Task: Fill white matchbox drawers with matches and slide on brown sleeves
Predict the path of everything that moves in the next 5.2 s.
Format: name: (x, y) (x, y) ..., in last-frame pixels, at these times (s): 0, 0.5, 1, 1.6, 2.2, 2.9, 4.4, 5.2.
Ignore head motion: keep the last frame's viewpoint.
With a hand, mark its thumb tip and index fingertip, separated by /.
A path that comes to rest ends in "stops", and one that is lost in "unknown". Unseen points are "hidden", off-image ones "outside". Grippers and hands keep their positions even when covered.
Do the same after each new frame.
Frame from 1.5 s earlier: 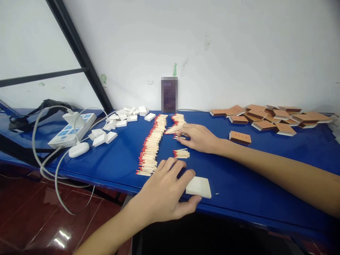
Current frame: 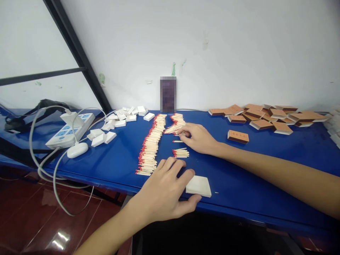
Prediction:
red-tipped match: hidden hidden hidden hidden hidden (180, 134) (188, 139) (181, 140)
right hand: (181, 135)/(179, 137) (181, 136)/(176, 138) (181, 136)/(180, 139) (182, 137)/(179, 140) (183, 135)/(184, 138) (181, 135)/(182, 138) (192, 137)/(193, 141) (184, 139)/(185, 142)

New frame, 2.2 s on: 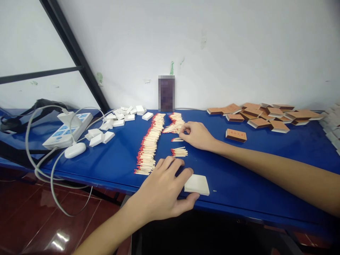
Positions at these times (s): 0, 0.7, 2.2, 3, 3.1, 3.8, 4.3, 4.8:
red-tipped match: hidden (178, 134) (186, 138) (179, 139) (179, 139) (178, 141) hidden hidden
right hand: (181, 134)/(182, 137) (180, 134)/(180, 137) (191, 136)/(191, 140) (183, 138)/(184, 142) (182, 138)/(183, 142) (176, 136)/(178, 139) (180, 138)/(182, 140) (179, 140)/(181, 143)

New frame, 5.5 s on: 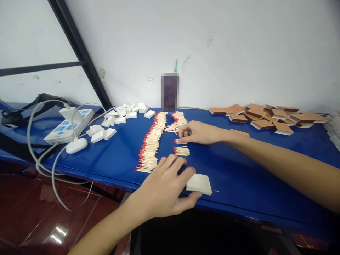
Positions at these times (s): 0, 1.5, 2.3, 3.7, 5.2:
red-tipped match: hidden hidden (180, 132) (185, 123) (183, 138)
right hand: (178, 142)/(183, 142) (175, 133)/(177, 133) (185, 135)/(187, 138) (189, 125)/(189, 127) (192, 139)/(195, 140)

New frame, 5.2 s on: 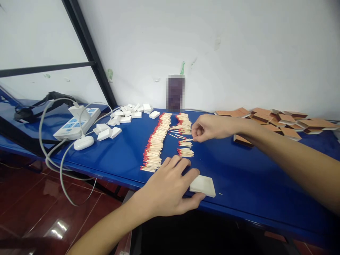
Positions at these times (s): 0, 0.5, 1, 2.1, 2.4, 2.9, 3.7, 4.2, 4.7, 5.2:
red-tipped match: (188, 140) (189, 141) (195, 139) (185, 142) (186, 142) hidden hidden hidden hidden hidden
red-tipped match: hidden hidden hidden hidden (181, 136) (182, 137) (183, 137) (185, 137) (185, 141) (185, 142)
right hand: (196, 141)/(200, 142) (199, 143)/(203, 143) (202, 140)/(205, 142) (190, 143)/(193, 144) (188, 140)/(191, 141) (190, 138)/(194, 139) (188, 138)/(193, 140) (187, 138)/(191, 139) (189, 143)/(193, 144) (186, 137)/(192, 137)

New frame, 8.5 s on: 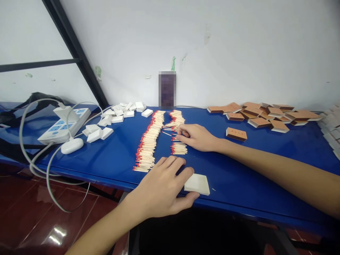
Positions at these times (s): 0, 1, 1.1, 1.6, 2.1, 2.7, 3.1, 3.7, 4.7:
right hand: (178, 137)/(182, 138) (178, 139)/(181, 137) (179, 139)/(181, 137) (180, 139)/(182, 137) (178, 137)/(181, 136) (178, 138)/(181, 136) (179, 136)/(181, 136) (176, 134)/(180, 135) (172, 131)/(174, 133)

